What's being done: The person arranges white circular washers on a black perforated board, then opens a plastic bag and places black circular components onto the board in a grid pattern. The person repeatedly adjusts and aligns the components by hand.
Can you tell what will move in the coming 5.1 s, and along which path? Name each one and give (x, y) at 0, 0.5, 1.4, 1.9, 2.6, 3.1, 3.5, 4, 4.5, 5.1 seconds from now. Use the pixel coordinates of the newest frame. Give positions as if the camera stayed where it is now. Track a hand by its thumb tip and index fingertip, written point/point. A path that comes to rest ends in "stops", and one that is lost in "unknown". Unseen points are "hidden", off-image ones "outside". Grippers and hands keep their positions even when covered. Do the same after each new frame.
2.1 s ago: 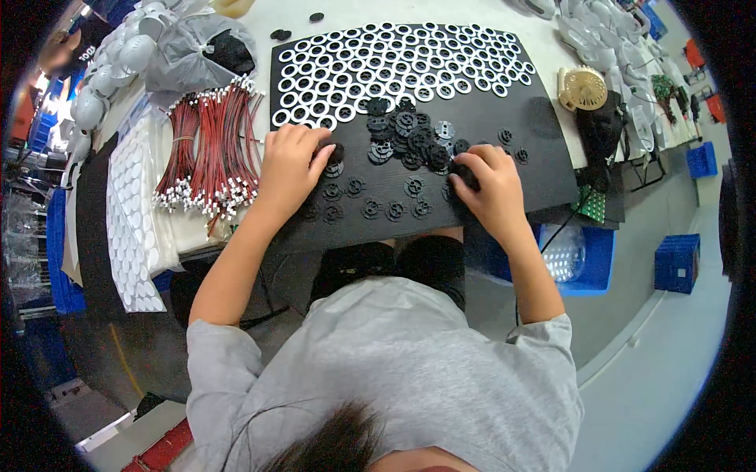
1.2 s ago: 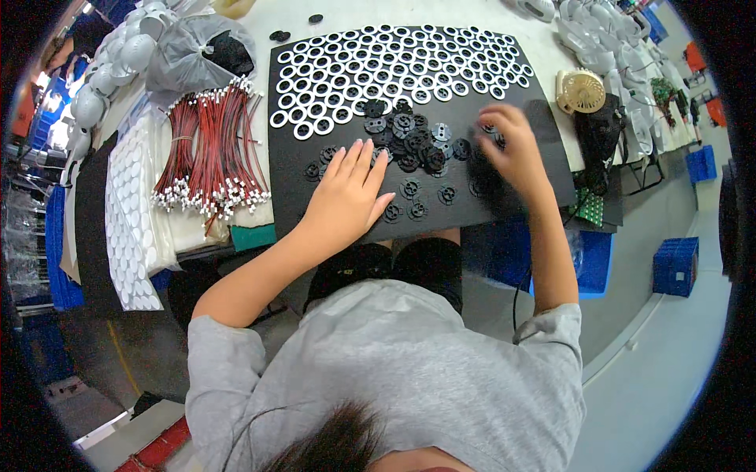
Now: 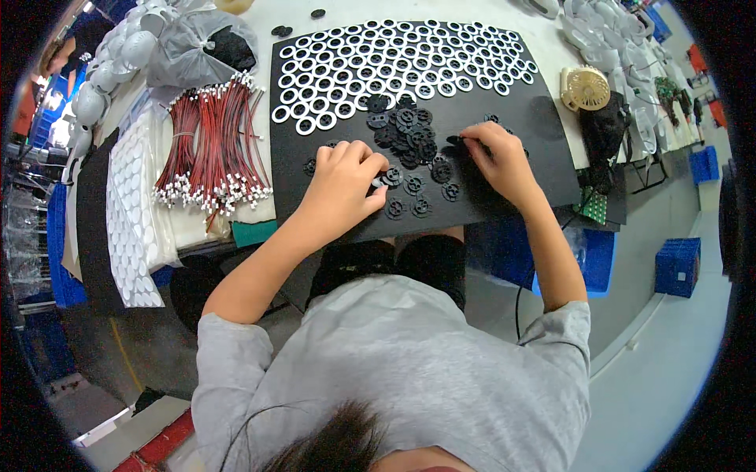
black round plastic disc: (377, 103) (377, 103) (377, 103) (377, 103) (377, 103) (377, 103) (377, 103) (384, 107) (370, 105) (359, 143)
left hand: (380, 190)/(381, 168) (373, 164)/(362, 161) (396, 235)/(397, 177) (419, 209)/(414, 150) (405, 193)/(386, 131) (391, 170)/(406, 150) (409, 173)/(413, 164) (379, 114)/(387, 98) (368, 106)/(375, 94) (353, 148)/(352, 139)
right hand: (468, 146)/(466, 135) (465, 138)/(469, 126) (520, 173)/(530, 164) (439, 183)/(440, 146) (408, 167)/(405, 134) (449, 164)/(443, 148) (457, 159)/(454, 146) (458, 171)/(454, 157) (457, 163)/(457, 144) (381, 166)/(369, 151)

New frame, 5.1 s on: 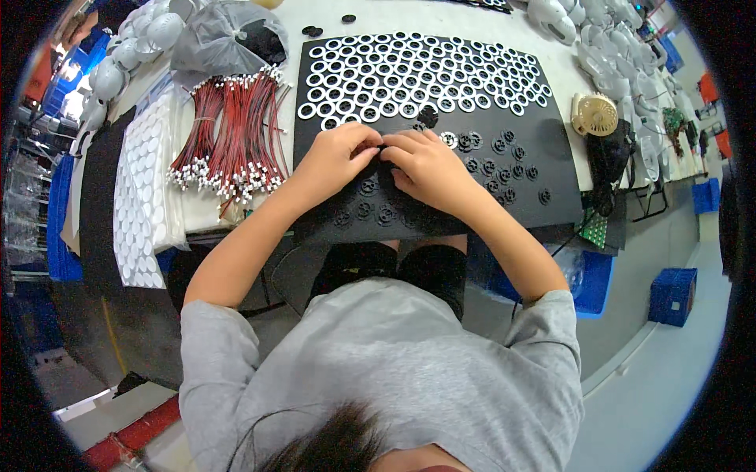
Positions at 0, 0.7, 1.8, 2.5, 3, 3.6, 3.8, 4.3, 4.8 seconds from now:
black round plastic disc: (348, 19) (348, 19) (348, 19) (348, 19) (443, 52) (551, 120) (558, 164) (551, 162) (557, 137)
black round plastic disc: (312, 31) (312, 31) (312, 31) (309, 24) hidden hidden hidden (473, 60) (539, 132)
left hand: (374, 152)/(374, 143) (388, 158)/(398, 145) (402, 201)/(396, 146) (322, 48)/(332, 35) (321, 40)/(324, 42) (314, 33)/(315, 31) (313, 32)/(314, 30) (468, 74)/(477, 60) (541, 131)/(539, 130)
right hand: (399, 172)/(390, 156) (434, 138)/(435, 125) (446, 129)/(442, 116) (457, 92)/(449, 74) (347, 26)/(343, 23) (561, 128)/(562, 123) (565, 170)/(565, 162) (552, 142)/(557, 118) (561, 144)/(563, 136)

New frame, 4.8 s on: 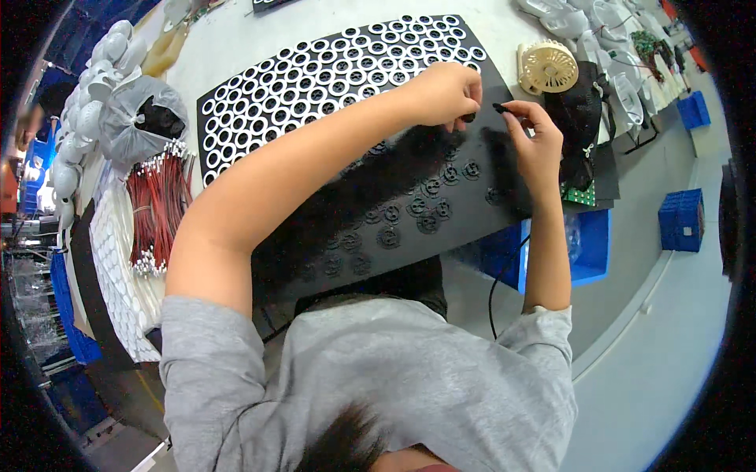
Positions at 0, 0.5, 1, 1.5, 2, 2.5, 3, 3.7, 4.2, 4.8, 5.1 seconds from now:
left hand: (476, 108)/(474, 106) (467, 112)/(474, 106) (370, 141)/(382, 126) (354, 180)/(379, 153) (346, 179)/(366, 147) (352, 180)/(378, 152) (372, 188)/(380, 175) (312, 248)/(273, 187) (300, 240)/(247, 197) (407, 209)/(382, 141) (403, 189)/(380, 131)
right hand: (507, 116)/(508, 104) (503, 131)/(507, 121) (391, 228)/(377, 208) (400, 215)/(385, 200) (398, 211)/(377, 192) (407, 231)/(384, 210) (418, 219)/(405, 195) (461, 177)/(494, 123) (452, 154)/(474, 101) (430, 179)/(429, 122) (441, 178)/(443, 121)

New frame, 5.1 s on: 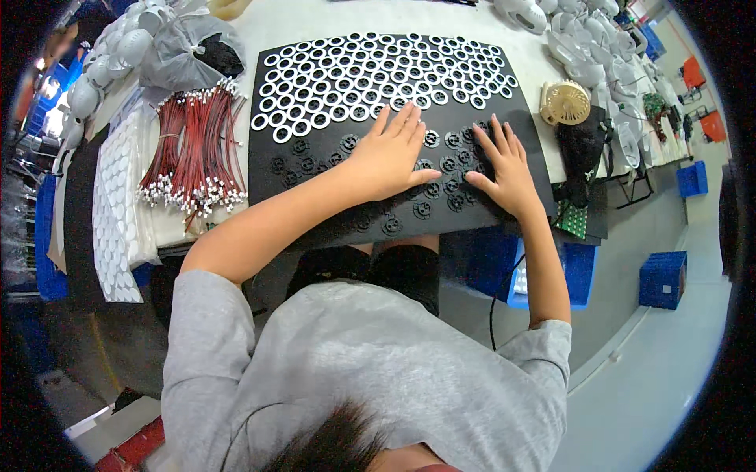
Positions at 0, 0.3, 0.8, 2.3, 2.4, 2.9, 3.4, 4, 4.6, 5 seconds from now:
left hand: (435, 175)/(424, 123) (440, 187)/(434, 133) (342, 196)/(297, 147) (356, 231)/(324, 174) (353, 231)/(329, 177) (360, 243)/(327, 180) (342, 215)/(301, 160) (322, 207)/(281, 159) (307, 189)/(283, 151) (312, 195)/(292, 155)
right hand: (466, 175)/(477, 128) (454, 183)/(462, 129) (430, 209)/(431, 140) (379, 243)/(369, 166) (373, 251)/(360, 175) (354, 247)/(344, 172) (350, 242)/(334, 170) unknown

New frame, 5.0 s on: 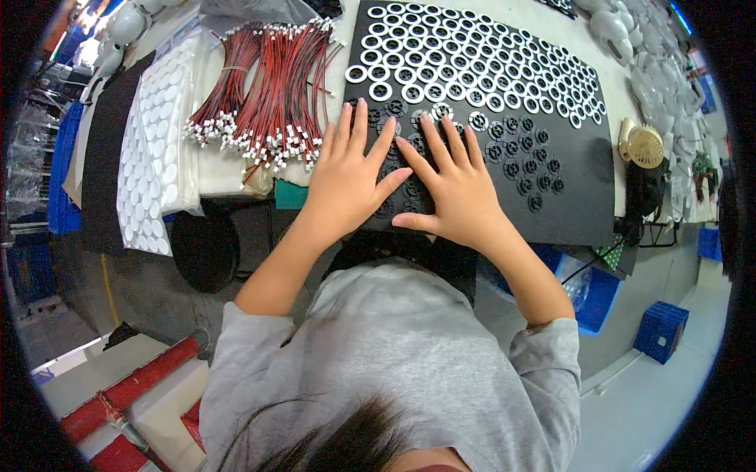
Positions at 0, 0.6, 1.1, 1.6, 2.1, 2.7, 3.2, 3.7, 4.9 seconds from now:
left hand: (406, 171)/(390, 121) (383, 162)/(351, 111) (380, 153)/(353, 105) (380, 215)/(366, 160) (375, 200)/(352, 144) (361, 195)/(344, 144) (363, 198)/(347, 148) (354, 199)/(347, 150) (454, 244)/(454, 182)
right hand: (396, 219)/(404, 140) (384, 223)/(388, 149) (370, 224)/(384, 139) (372, 257)/(394, 173) (391, 266)/(394, 206) (426, 240)/(426, 222) (436, 244)/(443, 213) (435, 237)/(435, 230) (479, 217)/(493, 183)

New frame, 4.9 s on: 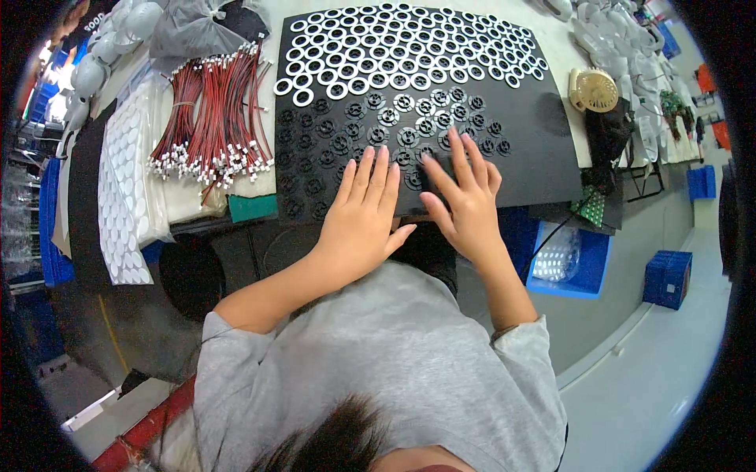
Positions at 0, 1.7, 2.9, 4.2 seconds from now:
left hand: (407, 227)/(393, 166) (392, 174)/(368, 125) (201, 218)/(192, 209) (228, 205)/(224, 197)

